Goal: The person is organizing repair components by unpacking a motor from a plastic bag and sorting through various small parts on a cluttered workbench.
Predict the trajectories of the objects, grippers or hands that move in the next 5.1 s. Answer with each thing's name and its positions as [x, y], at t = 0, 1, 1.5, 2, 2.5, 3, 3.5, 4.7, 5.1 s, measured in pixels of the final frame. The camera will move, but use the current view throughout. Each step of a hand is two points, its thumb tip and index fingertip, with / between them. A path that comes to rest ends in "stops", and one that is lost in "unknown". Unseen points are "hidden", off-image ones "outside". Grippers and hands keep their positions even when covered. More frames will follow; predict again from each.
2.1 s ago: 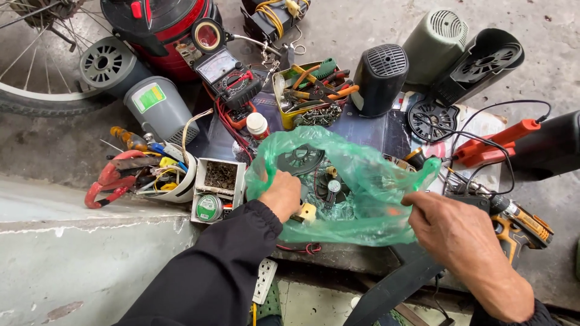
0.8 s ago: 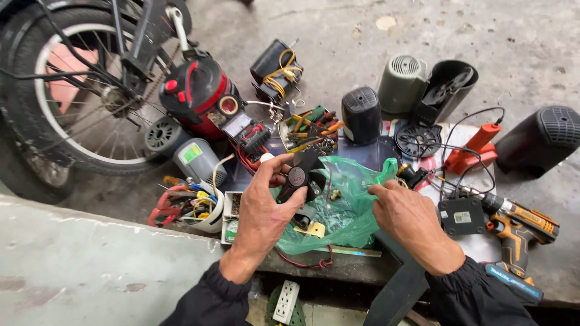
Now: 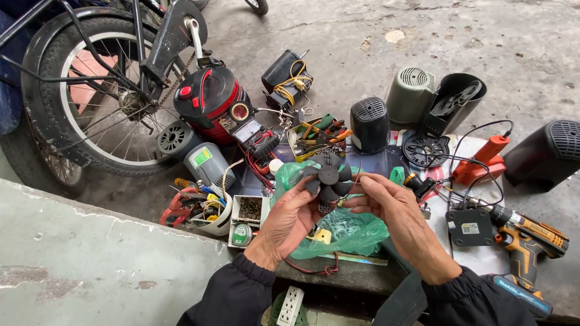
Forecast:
small black fan motor: [328, 177] [337, 191] [334, 191] [330, 197] [330, 200] [330, 200] [330, 201] [307, 194] [308, 189]
left hand: [314, 189]/[321, 173] [323, 201]/[333, 184] [325, 200]/[328, 182] [325, 211]/[323, 170] [324, 215]/[323, 173] [324, 215]/[324, 174] [323, 214]/[323, 173] [301, 183]/[295, 181] [299, 180]/[294, 179]
right hand: [366, 179]/[350, 174] [373, 169]/[365, 181] [365, 173]/[364, 165] [357, 187]/[355, 185] [355, 189]/[353, 190] [357, 188]/[354, 189] [356, 189]/[353, 190] [338, 195]/[335, 197] [337, 195]/[335, 194]

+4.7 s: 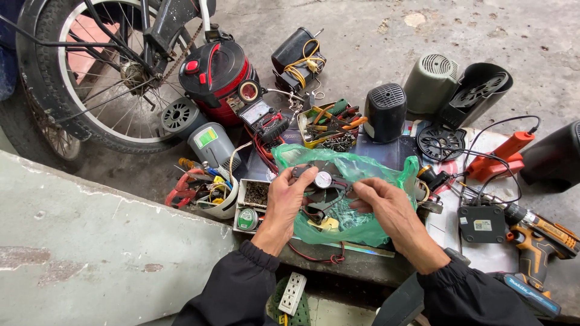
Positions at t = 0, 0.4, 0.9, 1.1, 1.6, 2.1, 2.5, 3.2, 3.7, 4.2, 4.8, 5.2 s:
small black fan motor: [323, 181] [324, 176] [326, 177] [328, 177] [328, 177] [329, 177] [329, 178] [329, 178] [329, 179] [332, 181] [334, 195] [336, 199]
left hand: [316, 169]/[308, 167] [315, 167]/[309, 165] [315, 169]/[311, 166] [315, 169]/[312, 166] [315, 169]/[312, 166] [316, 170]/[314, 167] [317, 171]/[315, 168] [317, 172]/[315, 168] [317, 173]/[315, 169] [319, 179]/[317, 168] [321, 182]/[320, 178] [310, 170]/[311, 176]
right hand: [355, 184]/[350, 186] [353, 183]/[349, 183] [357, 177]/[355, 176] [357, 179]/[356, 177] [358, 179]/[357, 177] [359, 178]/[356, 176] [360, 178]/[357, 176] [360, 178]/[357, 175] [359, 178]/[357, 175] [361, 177]/[358, 174] [360, 180]/[356, 180] [362, 178]/[358, 180]

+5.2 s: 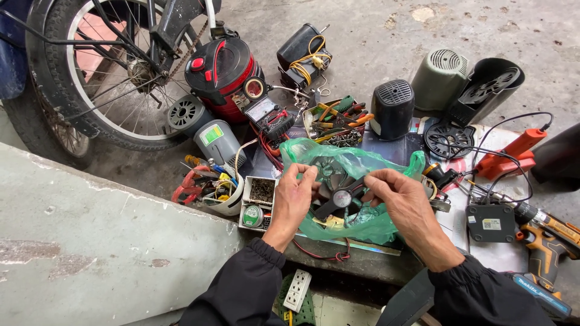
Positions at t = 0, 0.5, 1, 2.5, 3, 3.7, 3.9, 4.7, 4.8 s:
small black fan motor: [342, 197] [363, 174] [246, 111] hidden hidden hidden hidden hidden hidden
small metal spring: hidden hidden hidden hidden hidden [332, 186] [349, 185] [373, 189] [372, 189]
left hand: [315, 168]/[316, 174] [334, 174]/[328, 165] [242, 131]/[242, 137] [290, 177]/[284, 160] [288, 179]/[285, 164] [288, 177]/[277, 149] [306, 176]/[306, 149] [376, 201]/[376, 186] [374, 199]/[374, 188]
right hand: [368, 177]/[364, 178] [397, 161]/[394, 160] [390, 164]/[390, 149] [385, 194]/[383, 174] [346, 186]/[340, 181] [335, 180]/[334, 171] [356, 185]/[349, 173] [383, 183]/[377, 181] [380, 183]/[375, 183]

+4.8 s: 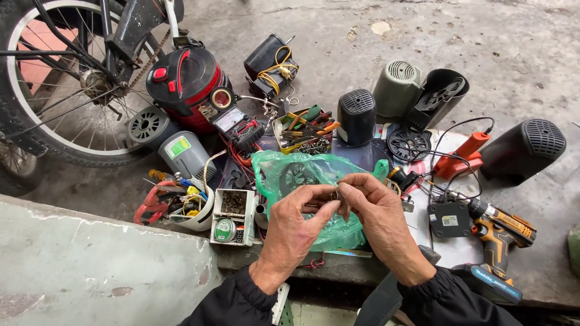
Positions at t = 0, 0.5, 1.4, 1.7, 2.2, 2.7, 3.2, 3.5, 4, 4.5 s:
small metal spring: [335, 194] [327, 191] [325, 193] [326, 194] [323, 195] [324, 192] [321, 195] hidden hidden hidden
left hand: [338, 204]/[337, 193] [327, 200]/[328, 189] [320, 196]/[327, 188] [320, 196]/[329, 189] [320, 194]/[324, 187] [319, 193]/[322, 190] [317, 195]/[324, 199] [318, 203]/[321, 209] [309, 224]/[307, 228] [328, 228]/[322, 232]
right hand: [343, 188]/[339, 188] [337, 194]/[331, 190] [340, 191]/[329, 186] [332, 196]/[327, 194] [332, 196]/[326, 187] [335, 192]/[329, 188] [328, 211]/[308, 141] [213, 299]/[230, 249] [287, 246]/[250, 207] [352, 169]/[305, 163]

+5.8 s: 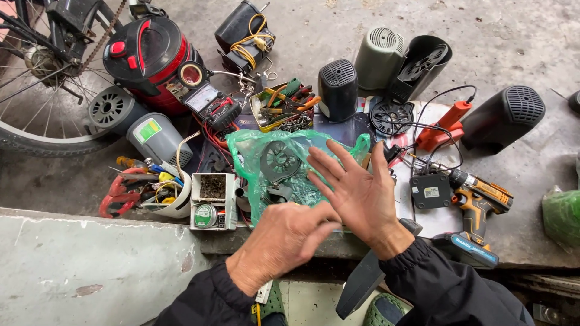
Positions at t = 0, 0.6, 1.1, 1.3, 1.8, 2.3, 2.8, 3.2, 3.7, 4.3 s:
small metal spring: hidden [298, 176] [307, 176] [307, 177] stops
left hand: [335, 225]/[327, 222] [293, 172]/[295, 174] [305, 180]/[306, 175] [306, 183]/[306, 177] [303, 183]/[305, 177] [312, 189]/[310, 172] [309, 188]/[304, 171] [310, 193]/[309, 179] [308, 188]/[304, 168] [307, 189]/[303, 166]
right hand: [380, 144]/[326, 140] [314, 177]/[303, 172] [314, 181]/[311, 173] [314, 180]/[311, 174] [307, 184]/[305, 171] [317, 178]/[311, 174] [316, 177]/[312, 174] [313, 181]/[309, 180] [317, 179]/[311, 175] [315, 179]/[308, 175]

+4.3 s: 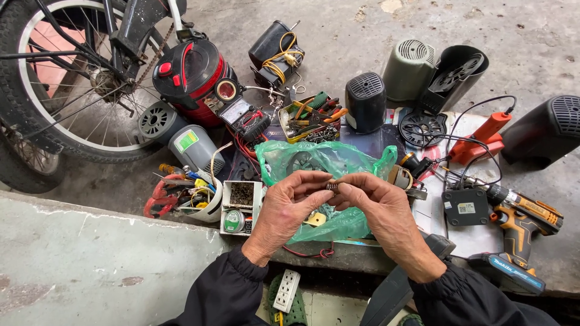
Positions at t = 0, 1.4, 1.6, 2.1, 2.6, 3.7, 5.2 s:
small metal spring: [332, 187] [310, 190] [314, 189] [325, 194] [327, 191] [322, 193] [316, 187]
left hand: [334, 194]/[330, 173] [307, 199]/[309, 182] [311, 198]/[312, 181] [324, 201]/[327, 189] [322, 200]/[324, 189] [321, 201]/[324, 189] [314, 194]/[318, 180]
right hand: [341, 185]/[335, 181] [319, 203]/[316, 191] [324, 201]/[321, 188] [332, 199]/[328, 194] [339, 194]/[334, 190] [331, 203]/[329, 188] [335, 198]/[330, 187]

